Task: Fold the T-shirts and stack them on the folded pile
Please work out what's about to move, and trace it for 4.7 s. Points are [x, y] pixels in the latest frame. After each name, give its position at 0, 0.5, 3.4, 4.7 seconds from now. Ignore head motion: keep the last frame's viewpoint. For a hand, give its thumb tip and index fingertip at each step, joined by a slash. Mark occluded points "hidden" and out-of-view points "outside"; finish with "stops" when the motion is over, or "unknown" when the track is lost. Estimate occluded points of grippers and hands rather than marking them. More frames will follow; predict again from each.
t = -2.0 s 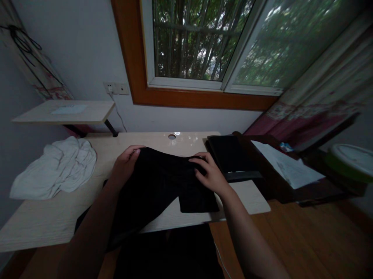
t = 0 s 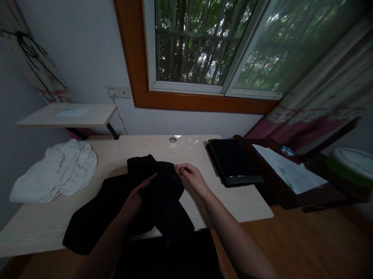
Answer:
black Nike T-shirt: [146, 198] [140, 193] [161, 173] [155, 162]
left hand: [151, 186]/[155, 179] [146, 168]/[155, 163] [120, 163]/[117, 154] [117, 168]/[115, 162]
right hand: [179, 169]/[175, 168] [164, 187]/[160, 186] [192, 155]/[193, 150] [195, 157]/[198, 151]

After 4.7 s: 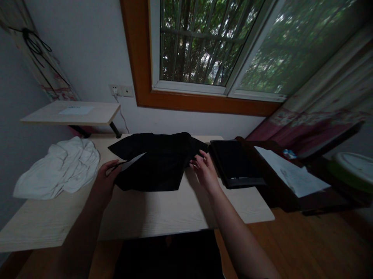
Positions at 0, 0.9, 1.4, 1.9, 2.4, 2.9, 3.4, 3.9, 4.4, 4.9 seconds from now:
black Nike T-shirt: [159, 161] [161, 163] [168, 179] [167, 179] [160, 169] [157, 162] [156, 163] [157, 163] [156, 168] [158, 168]
left hand: [121, 166]/[118, 161] [127, 181]/[128, 176] [130, 199]/[132, 204] [143, 179]/[145, 173] [140, 164]/[139, 156] [138, 157]/[137, 150] [154, 190]/[154, 182] [144, 194]/[146, 193] [129, 186]/[130, 183] [133, 202]/[132, 191]
right hand: [199, 158]/[201, 152] [197, 175]/[195, 177] [210, 186]/[213, 193] [187, 174]/[185, 171] [181, 160]/[179, 154] [180, 169]/[180, 163] [202, 169]/[201, 169] [206, 178]/[205, 177] [179, 184]/[179, 172] [201, 179]/[196, 175]

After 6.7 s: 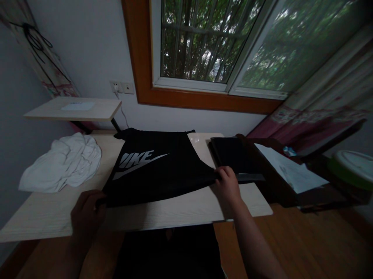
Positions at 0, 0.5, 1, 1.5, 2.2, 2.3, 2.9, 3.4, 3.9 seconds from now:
black Nike T-shirt: [160, 164] [161, 165] [159, 167] [159, 168] [157, 183] [156, 183] [157, 194] [157, 195] [156, 201]
left hand: [100, 200]/[104, 196] [113, 207]/[120, 203] [103, 211]/[102, 215] [125, 181]/[128, 177] [124, 189]/[120, 197] [125, 182]/[125, 186] [124, 193]/[119, 203] [119, 180]/[119, 182] [123, 170]/[125, 167]
right hand: [218, 179]/[214, 173] [219, 182]/[213, 179] [215, 188]/[212, 192] [200, 172]/[194, 170] [198, 185]/[193, 188] [197, 179]/[191, 179] [194, 185]/[196, 191] [195, 172]/[193, 170] [190, 165]/[191, 168]

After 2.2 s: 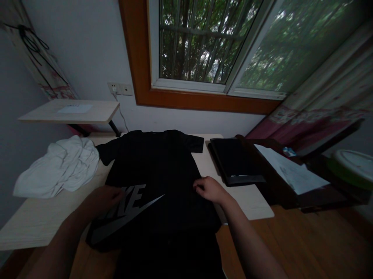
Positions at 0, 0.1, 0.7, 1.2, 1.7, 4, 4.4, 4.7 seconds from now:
black Nike T-shirt: [156, 186] [155, 186] [156, 197] [156, 198] [155, 205] [145, 198] [148, 199] [150, 199]
left hand: [122, 193]/[118, 201] [124, 186]/[124, 190] [122, 197]/[117, 208] [116, 184]/[117, 185] [121, 173]/[123, 170] unknown
right hand: [198, 188]/[193, 190] [197, 182]/[191, 182] [194, 187]/[196, 194] [195, 174]/[193, 172] [189, 168]/[190, 170] [191, 156]/[193, 154] [175, 156]/[173, 154] [160, 158]/[160, 156]

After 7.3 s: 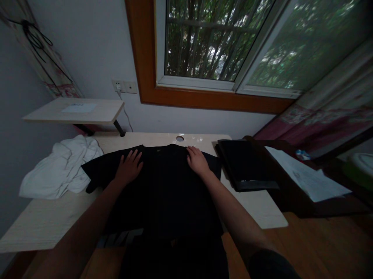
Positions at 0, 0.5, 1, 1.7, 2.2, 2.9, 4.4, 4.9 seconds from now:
black Nike T-shirt: [161, 195] [159, 195] [159, 195] [160, 196] [157, 195] [157, 194] [163, 187] [162, 186]
left hand: [142, 163]/[142, 154] [140, 162]/[138, 153] [138, 161]/[136, 152] [136, 163]/[134, 153] [135, 162]/[132, 152] [133, 163]/[135, 156] [147, 154]/[146, 145] [146, 152]/[149, 145]
right hand: [188, 157]/[186, 148] [174, 157]/[173, 149] [175, 158]/[174, 149] [189, 158]/[188, 149] [193, 162]/[192, 152] [195, 162]/[194, 153] [185, 161]/[186, 151] unknown

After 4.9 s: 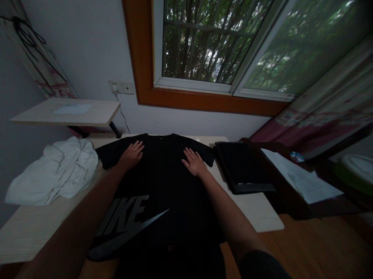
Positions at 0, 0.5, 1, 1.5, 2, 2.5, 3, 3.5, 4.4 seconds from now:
black Nike T-shirt: [159, 190] [160, 192] [160, 193] [162, 187] [164, 183] [163, 185] [162, 188] [162, 190] [163, 181]
left hand: [143, 154]/[146, 147] [138, 182]/[140, 169] [138, 185]/[138, 171] [142, 172]/[142, 160] [145, 160]/[145, 150] [136, 165]/[137, 155] [137, 177]/[138, 166] [133, 184]/[135, 172] [138, 169]/[138, 159]

